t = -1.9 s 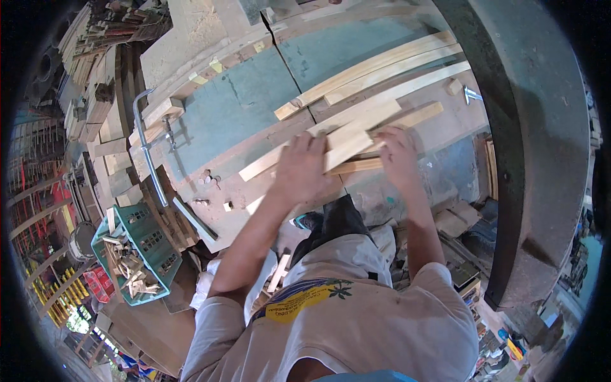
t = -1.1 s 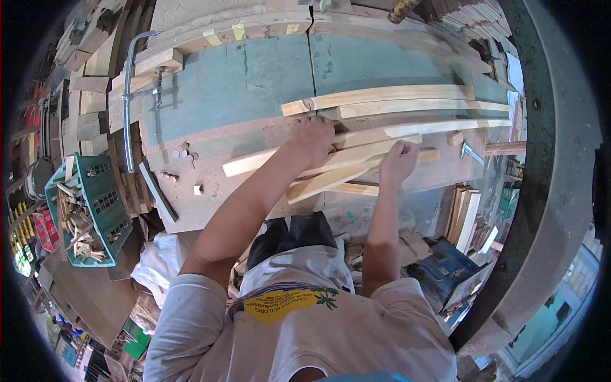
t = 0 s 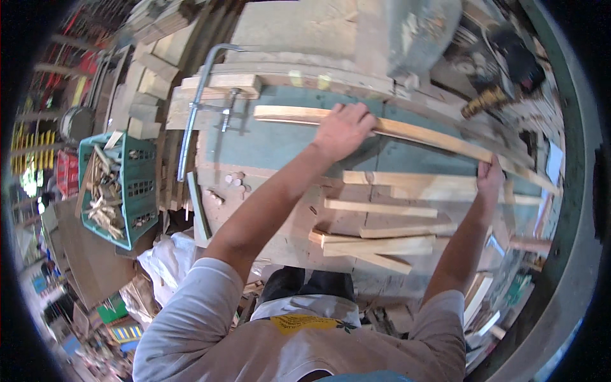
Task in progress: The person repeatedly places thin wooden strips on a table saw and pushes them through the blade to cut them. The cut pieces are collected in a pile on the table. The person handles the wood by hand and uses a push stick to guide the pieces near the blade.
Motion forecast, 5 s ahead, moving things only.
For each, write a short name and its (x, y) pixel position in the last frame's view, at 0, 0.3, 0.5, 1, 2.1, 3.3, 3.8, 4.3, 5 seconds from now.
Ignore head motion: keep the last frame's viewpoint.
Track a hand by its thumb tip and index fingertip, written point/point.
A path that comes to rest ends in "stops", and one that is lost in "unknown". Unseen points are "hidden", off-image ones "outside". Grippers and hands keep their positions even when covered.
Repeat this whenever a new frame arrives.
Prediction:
swing saw head with grey guard and handle: (449, 43) (449, 43) (449, 43) (449, 43) (444, 91) (449, 44) (449, 44) (449, 44) (452, 54)
long wooden strip: (415, 134) (408, 118) (410, 117) (407, 113) (376, 102) (466, 143) (408, 129) (395, 113) (398, 111)
short cut wooden piece: hidden hidden hidden hidden hidden (321, 153) (320, 188) stops
left hand: (371, 136)/(369, 123) (366, 116)/(364, 110) (364, 112)/(364, 108) (354, 112)/(352, 108) (361, 110)/(357, 107) (324, 161)/(342, 143) (339, 136)/(341, 121) (317, 104)/(315, 98) (313, 102)/(310, 94)
right hand: (495, 156)/(491, 154) (484, 146)/(480, 147) (485, 142)/(482, 146) (506, 106)/(497, 105) (495, 181)/(487, 189) (459, 153)/(471, 139) (406, 139)/(417, 123) (430, 131)/(440, 127) (511, 122)/(486, 110)

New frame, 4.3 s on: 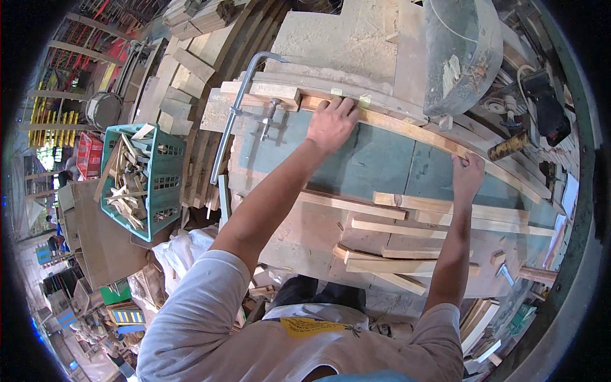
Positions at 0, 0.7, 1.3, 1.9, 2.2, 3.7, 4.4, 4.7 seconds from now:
swing saw head with grey guard and handle: (482, 72) (486, 88) (482, 130) (490, 107) (476, 87) (486, 83) (485, 93) (490, 113)
long wooden strip: (425, 137) (429, 137) (399, 124) (405, 126) (483, 163) (422, 134) (410, 131) (402, 129)
short cut wooden piece: hidden hidden hidden hidden (359, 132) (325, 190) stops
left hand: (352, 122)/(351, 116) (349, 120)/(346, 112) (350, 120)/(351, 112) (351, 118)/(349, 111) (338, 138)/(343, 125) (369, 126)/(368, 117) stops
right hand: (456, 157)/(466, 154) (533, 156)/(511, 142) (520, 249)/(503, 219) (531, 197)/(509, 178) (518, 165)/(504, 152) (488, 169)/(482, 166) (516, 141)/(513, 146) (517, 182)/(509, 190)

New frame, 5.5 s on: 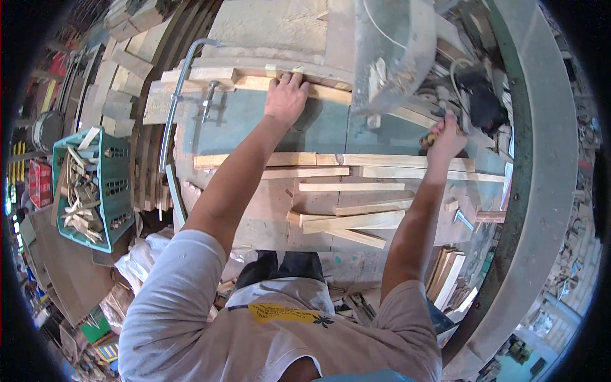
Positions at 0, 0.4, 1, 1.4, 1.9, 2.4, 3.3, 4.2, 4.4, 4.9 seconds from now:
swing saw head with grey guard and handle: (420, 67) (409, 72) (409, 72) (409, 72) (409, 72) (409, 72) (409, 72) (409, 72) (409, 72) (406, 51)
long wooden strip: (412, 117) (412, 117) (409, 164) (380, 205) (410, 202) hidden hidden hidden hidden hidden
long pale wooden strip: (425, 173) (425, 173) (425, 173) (425, 173) (425, 173) (425, 173) (413, 167) (356, 103) (361, 102) (370, 103)
short cut wooden piece: (298, 173) (298, 173) (298, 173) (287, 186) (355, 207) (375, 206) hidden hidden hidden hidden
short cut wooden piece: (269, 159) (269, 159) (269, 159) (285, 162) hidden hidden hidden hidden hidden hidden
short cut wooden piece: (294, 88) (286, 127) (261, 161) (305, 158) hidden hidden hidden hidden hidden hidden
left hand: (303, 95)/(303, 89) (284, 134)/(294, 120) (253, 179)/(260, 148) (262, 193)/(263, 161) (372, 204)/(375, 188) (375, 172)/(375, 166) (362, 163)/(349, 156) (298, 100)/(294, 93) (298, 97)/(293, 91) (297, 97)/(290, 90)
right hand: (451, 112)/(445, 118) (413, 126)/(417, 113) (422, 173)/(423, 158) (389, 207)/(391, 197) (381, 211)/(394, 197) (393, 210)/(397, 204) (437, 177)/(451, 172) (402, 125)/(409, 113) (400, 124)/(406, 121) (428, 104)/(430, 108)

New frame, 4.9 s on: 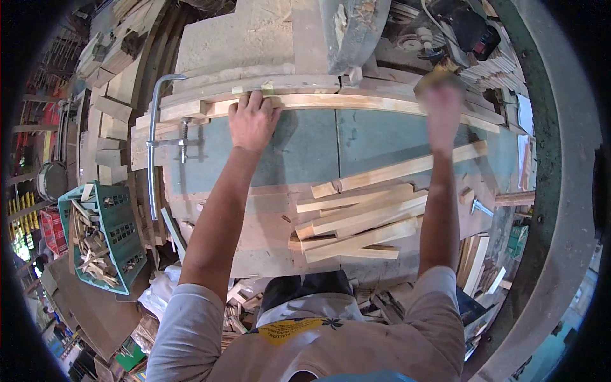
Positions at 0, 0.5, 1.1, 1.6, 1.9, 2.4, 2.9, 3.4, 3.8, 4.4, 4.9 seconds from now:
swing saw head with grey guard and handle: (387, 33) (398, 35) (400, 71) (403, 68) (397, 42) (388, 46) (388, 46) (388, 46) (388, 46) (388, 46) (393, 36)
long pale wooden strip: (358, 102) (350, 102) (323, 98) (322, 97) (411, 107) (411, 107) (420, 110) (410, 111) (363, 116) (337, 102) (333, 101)
short pale cut wooden piece: hidden hidden hidden hidden (268, 103) (275, 116) (284, 203) (278, 209) (272, 215) stops
left hand: (278, 111)/(268, 105) (281, 110)/(272, 106) (285, 108)/(277, 101) (282, 106)/(274, 101) (276, 121)/(269, 106) (279, 126)/(277, 103) (273, 215)/(266, 198) (346, 125)/(335, 103) (265, 129)/(259, 114) (288, 112)/(282, 103) (291, 109)/(284, 104)
right hand: (424, 90)/(427, 94) (443, 71)/(442, 78) (460, 141)/(456, 152) (455, 128)/(451, 137) (446, 90)/(441, 91) (427, 125)/(434, 108) (423, 127)/(432, 109) (422, 132)/(428, 114) (435, 134)/(440, 118) (420, 117)/(427, 116) (473, 96)/(444, 85)

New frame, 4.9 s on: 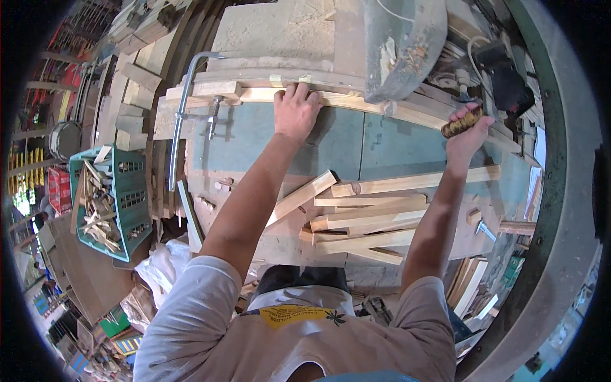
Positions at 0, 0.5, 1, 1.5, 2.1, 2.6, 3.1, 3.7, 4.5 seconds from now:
swing saw head with grey guard and handle: (432, 55) (421, 81) (433, 101) (440, 60) (508, 147) stops
long pale wooden strip: (363, 104) (349, 102) (351, 102) (424, 119) (426, 131) (373, 232) (381, 242) stops
wooden strip with a dark knot: (415, 181) (415, 181) (415, 181) (415, 181) (415, 181) (415, 181) (415, 181) (432, 177) (383, 155)
short pale cut wooden piece: (298, 198) (298, 198) (298, 198) (298, 198) (298, 198) (296, 201) (395, 236) (412, 244) (411, 243)
short pale cut wooden piece: hidden hidden hidden (302, 99) (296, 129) (279, 186) (384, 218) (403, 223) (403, 223)
left hand: (321, 106)/(315, 99) (322, 105)/(318, 98) (320, 104)/(317, 97) (312, 116)/(310, 96) (301, 139)/(300, 121) (268, 220)/(267, 187) (376, 240)/(386, 203) (359, 187)/(356, 173) (303, 170)/(294, 168)
right hand: (493, 121)/(468, 107) (495, 185)/(470, 159) (489, 201)/(466, 175) (474, 120)/(461, 108) (436, 145)/(440, 130) (394, 236)/(395, 217) (409, 242)/(419, 229) (418, 239)/(426, 233) (412, 224)/(418, 224)

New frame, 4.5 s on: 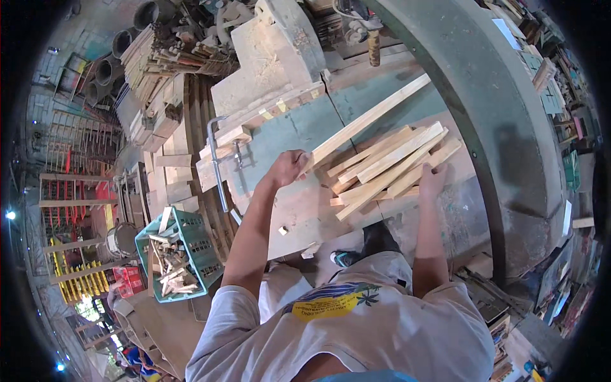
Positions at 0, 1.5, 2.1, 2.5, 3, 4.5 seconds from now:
bunch of short wooden strips: (387, 167) (387, 167) (393, 165) (395, 172) (402, 177) (422, 177)
short pale cut wooden piece: (425, 168) (425, 168) (425, 168) (404, 191) (418, 189) (442, 190)
short pale cut wooden piece: (401, 153) (401, 153) (401, 153) (402, 154) (399, 164) (402, 183)
left hand: (309, 158)/(305, 162) (373, 49)/(368, 27) (398, 144)/(381, 121) (398, 161)/(380, 139) (405, 171)/(381, 156) (410, 185)/(406, 168)
right hand: (425, 162)/(433, 161) (419, 193)/(423, 190) (401, 176)/(414, 188) (376, 207)/(376, 206) (409, 183)/(405, 180) (446, 170)/(433, 169)

